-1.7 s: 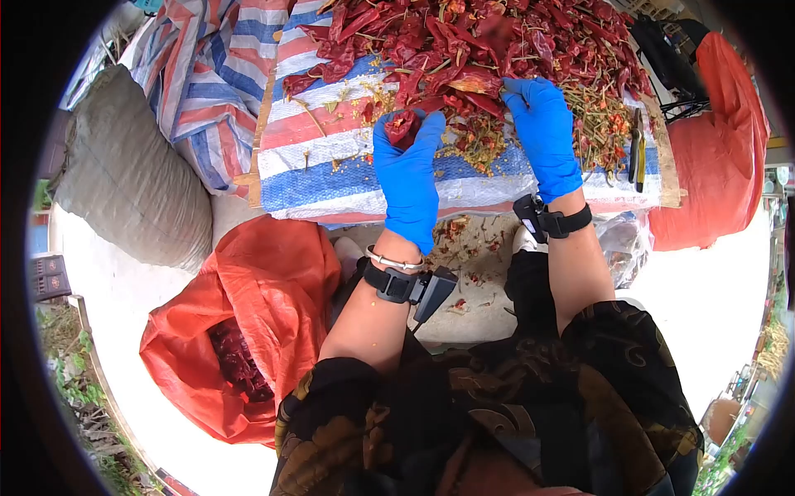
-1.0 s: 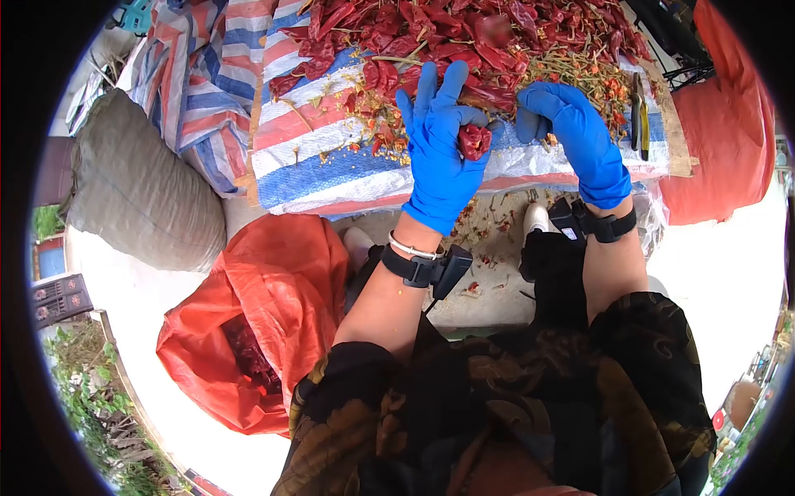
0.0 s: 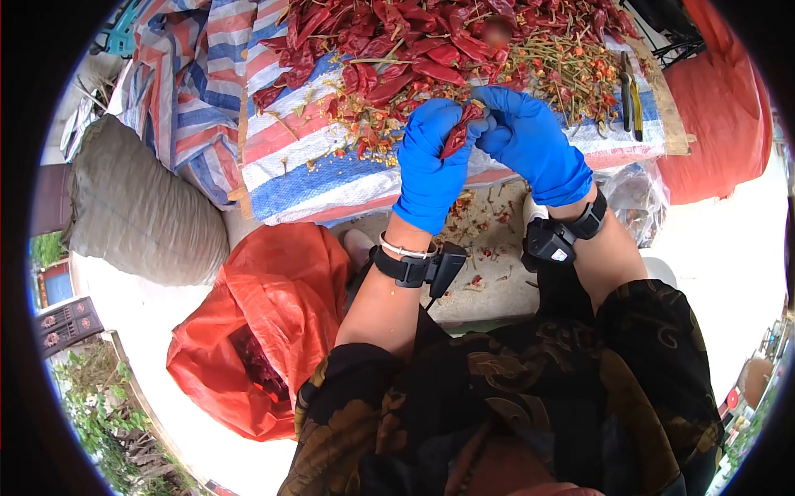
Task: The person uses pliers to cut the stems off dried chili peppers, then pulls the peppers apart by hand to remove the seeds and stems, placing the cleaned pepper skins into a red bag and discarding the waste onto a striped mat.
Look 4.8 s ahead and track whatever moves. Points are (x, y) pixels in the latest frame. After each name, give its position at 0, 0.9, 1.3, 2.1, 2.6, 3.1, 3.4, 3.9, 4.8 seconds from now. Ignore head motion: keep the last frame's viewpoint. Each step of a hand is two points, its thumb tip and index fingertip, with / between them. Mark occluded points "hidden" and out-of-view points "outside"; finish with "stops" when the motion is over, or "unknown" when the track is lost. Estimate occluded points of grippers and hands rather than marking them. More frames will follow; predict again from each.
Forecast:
bunch of dried red chili peppers: (458, 131) (449, 133) (391, 136) (415, 118) (449, 125) (457, 124) (446, 127) (446, 131) (444, 137)
left hand: (474, 134)/(457, 111) (476, 126)/(474, 125) (406, 107)/(404, 108) (429, 110)/(418, 93) (477, 130)/(470, 114) (484, 127)/(463, 106) (456, 120)/(449, 110) (471, 132)/(472, 121) (476, 140)/(481, 147)
right hand: (487, 99)/(472, 96) (494, 95)/(484, 86) (492, 69)/(503, 39) (457, 96)/(453, 88) (481, 94)/(474, 96) (477, 89)/(479, 91) (470, 93)/(469, 92) (472, 98)/(465, 103) (571, 40)/(565, 32)

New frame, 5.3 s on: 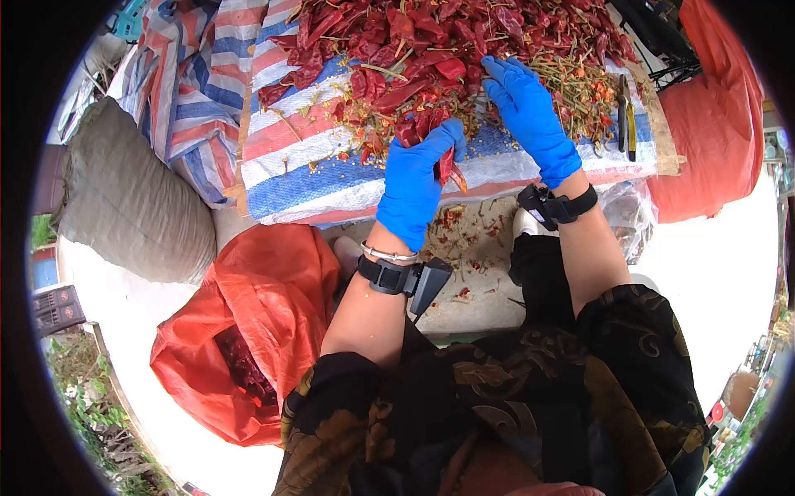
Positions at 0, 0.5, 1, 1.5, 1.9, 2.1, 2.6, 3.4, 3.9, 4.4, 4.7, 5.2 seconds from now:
bunch of dried red chili peppers: (426, 134) (419, 131) (415, 124) (414, 132) (424, 127) (428, 128) (446, 137) (404, 139) (389, 140) (413, 132) (444, 134) (455, 146)
left hand: (452, 126)/(455, 125) (441, 118)/(442, 114) (443, 122)/(422, 105) (413, 115)/(418, 108) (435, 117)/(434, 93) (447, 125)/(437, 102) (463, 140)/(465, 117) (392, 118)/(417, 103) (388, 121)/(400, 114) (432, 124)/(425, 104) (476, 143)/(441, 110) (475, 159)/(455, 126)
right hand: (488, 86)/(483, 65) (540, 70)/(539, 42) (532, 96)/(525, 66) (521, 99)/(519, 64) (504, 95)/(506, 86) (471, 134)/(467, 116) (492, 110)/(479, 105) (547, 81)/(552, 54) (474, 107)/(469, 93) (457, 137)/(458, 120) (482, 107)/(479, 101) (476, 135)/(465, 120)

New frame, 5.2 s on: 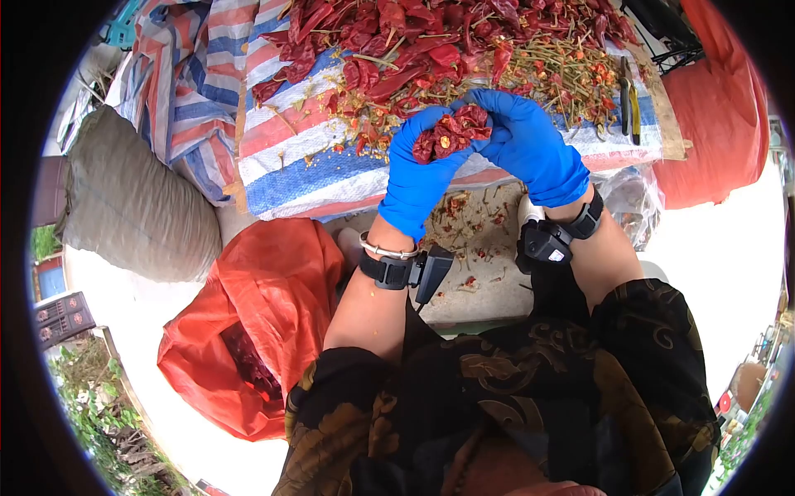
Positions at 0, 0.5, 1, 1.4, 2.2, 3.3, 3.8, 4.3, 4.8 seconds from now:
bunch of dried red chili peppers: (450, 133) (441, 124) (450, 142) (446, 138) (419, 152) (375, 134) (382, 125) (416, 116) (429, 124)
left hand: (471, 145)/(448, 112) (473, 133)/(441, 97) (475, 148)/(451, 122) (476, 143)/(450, 116) (419, 111)/(428, 129) (364, 104)/(375, 106) (374, 104)/(384, 99) (450, 119)/(426, 87) (457, 126)/(451, 102)
right hand: (471, 121)/(460, 105) (465, 102)/(468, 92) (478, 106)/(470, 115) (479, 98)/(483, 102) (471, 87)/(457, 76) (546, 56)/(558, 26) (468, 71)/(463, 50) (472, 85)/(457, 84) (470, 97)/(468, 91)

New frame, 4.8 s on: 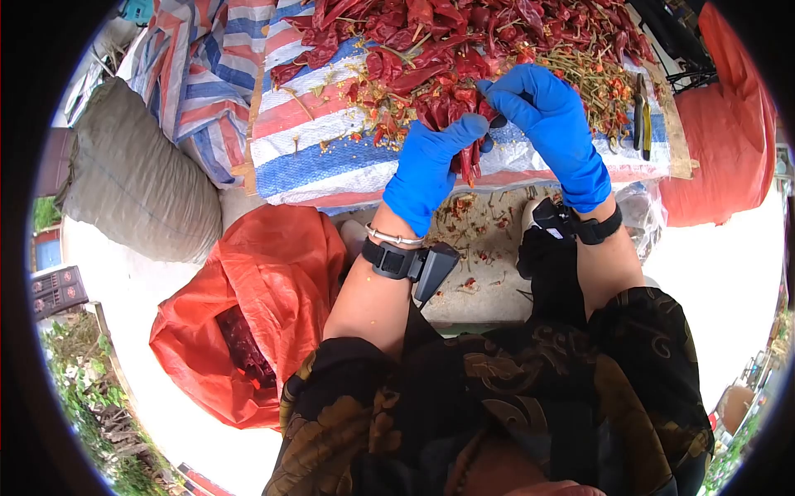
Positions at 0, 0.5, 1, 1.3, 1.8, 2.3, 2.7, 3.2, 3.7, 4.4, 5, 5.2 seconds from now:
bunch of dried red chili peppers: (455, 120) (453, 129) (424, 115) (441, 125) (450, 127) (438, 121) (419, 110) (420, 112) (424, 110) (438, 115) (420, 113) (417, 111)
left hand: (483, 125)/(478, 101) (489, 136)/(467, 111) (442, 98)/(439, 90) (451, 103)/(461, 98) (468, 117)/(476, 116) (453, 107)/(463, 108) (437, 106)/(446, 97) (433, 103)/(440, 80) (456, 118)/(450, 95) (458, 118)/(464, 102) (456, 111)/(453, 106) (452, 114)/(449, 110)
right hand: (496, 98)/(495, 93) (494, 104)/(493, 116) (544, 69)/(527, 58) (486, 98)/(468, 79) (553, 71)/(555, 50) (524, 69)/(520, 57) (531, 70)/(529, 58) (475, 124)/(474, 117) (471, 124)/(470, 111) (481, 113)/(480, 91) (565, 63)/(570, 47) (633, 89)/(640, 75)

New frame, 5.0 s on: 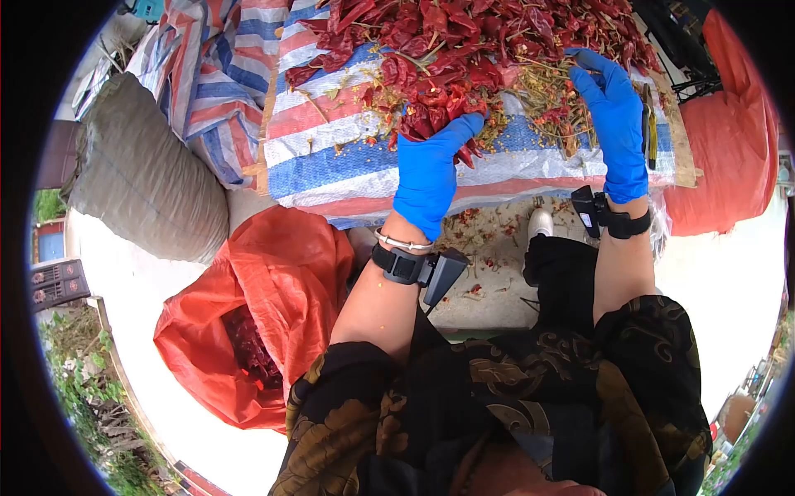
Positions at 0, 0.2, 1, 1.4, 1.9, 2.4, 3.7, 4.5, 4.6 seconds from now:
bunch of dried red chili peppers: (437, 119) (434, 117) (431, 110) (423, 112) (404, 114) (393, 121) (395, 118) (386, 122) (387, 121)
yellow and black pliers: (650, 123) (650, 114) (672, 102) (618, 111) (552, 148) (511, 168) (498, 196) (496, 203) (495, 203)
left hand: (473, 118)/(469, 114) (469, 121)/(465, 117) (461, 113)/(446, 88) (438, 100)/(432, 85) (414, 95)/(411, 83) (403, 106)/(396, 88) (415, 95)/(411, 100) (398, 95)/(395, 98) (406, 96)/(399, 100)
right hand: (576, 73)/(581, 58) (640, 99)/(647, 85) (675, 114)/(681, 105) (617, 102)/(600, 118) (585, 198)/(518, 160) (534, 197)/(500, 210) (522, 192)/(500, 237) (514, 181)/(544, 240) (509, 191)/(532, 245)

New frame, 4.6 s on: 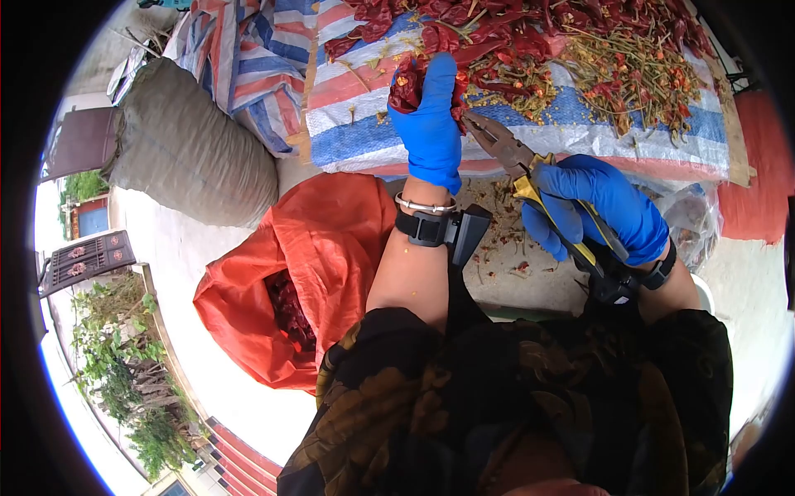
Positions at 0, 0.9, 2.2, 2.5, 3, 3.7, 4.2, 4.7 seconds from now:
bunch of dried red chili peppers: (422, 88) (428, 90) (424, 85) (414, 80) (425, 87) (430, 91) (391, 90) (422, 85)
yellow and black pliers: (534, 177) (538, 182) (537, 175) (556, 171) (536, 175) (531, 177) (593, 127) (700, 95)
left hand: (440, 62)/(435, 67) (459, 70)/(444, 67) (454, 61)/(445, 52) (439, 57)/(429, 51) (452, 64)/(443, 55) (462, 67)/(443, 58) (400, 61)/(400, 55) (403, 58)/(425, 63)
right hand: (549, 165)/(573, 226) (565, 160)/(535, 220) (560, 150)/(566, 225) (573, 151)/(594, 228) (574, 148)/(552, 233) (559, 149)/(553, 230) (613, 116)/(602, 180) (688, 95)/(699, 102)

